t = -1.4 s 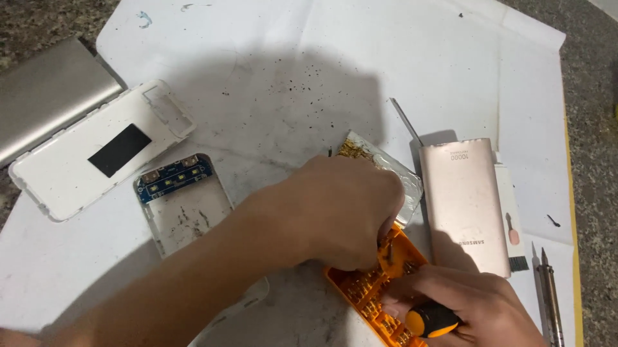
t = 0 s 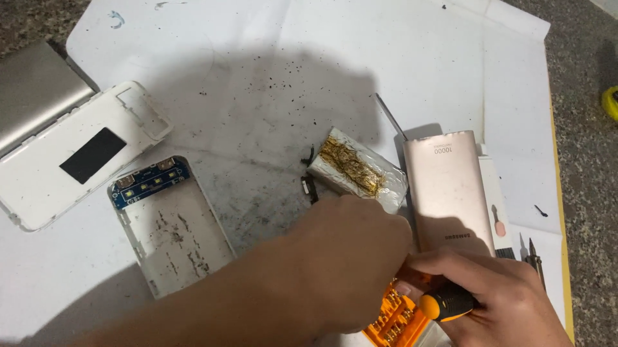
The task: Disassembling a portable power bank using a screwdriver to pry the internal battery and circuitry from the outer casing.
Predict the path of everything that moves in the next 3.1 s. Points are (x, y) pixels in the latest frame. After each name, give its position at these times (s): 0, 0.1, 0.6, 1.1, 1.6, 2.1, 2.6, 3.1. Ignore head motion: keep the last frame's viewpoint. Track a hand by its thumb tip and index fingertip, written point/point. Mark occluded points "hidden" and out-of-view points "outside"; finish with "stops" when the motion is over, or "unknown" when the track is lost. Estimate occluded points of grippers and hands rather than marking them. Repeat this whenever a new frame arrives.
orange and black screwdriver: (447, 303) (447, 305) (425, 314) (427, 327) (421, 331) (423, 326) (407, 322) (409, 323)
orange screwdriver bit case: (394, 308) (394, 310) (376, 294) (375, 282) (375, 284) (375, 285) (373, 285) (379, 296)
left hand: (367, 282)/(382, 271) (370, 283)/(381, 268) (350, 290)/(317, 268) (351, 232)/(341, 231) (327, 240)/(328, 227) (334, 258)/(331, 240) (321, 290)/(328, 261) (359, 279)/(351, 288)
right hand: (456, 301)/(410, 270) (443, 298)/(409, 272) (395, 315)/(390, 293) (402, 331)/(397, 306) (399, 322)/(393, 296) (396, 321)/(392, 296) (391, 334)/(370, 281) (383, 336)/(372, 294)

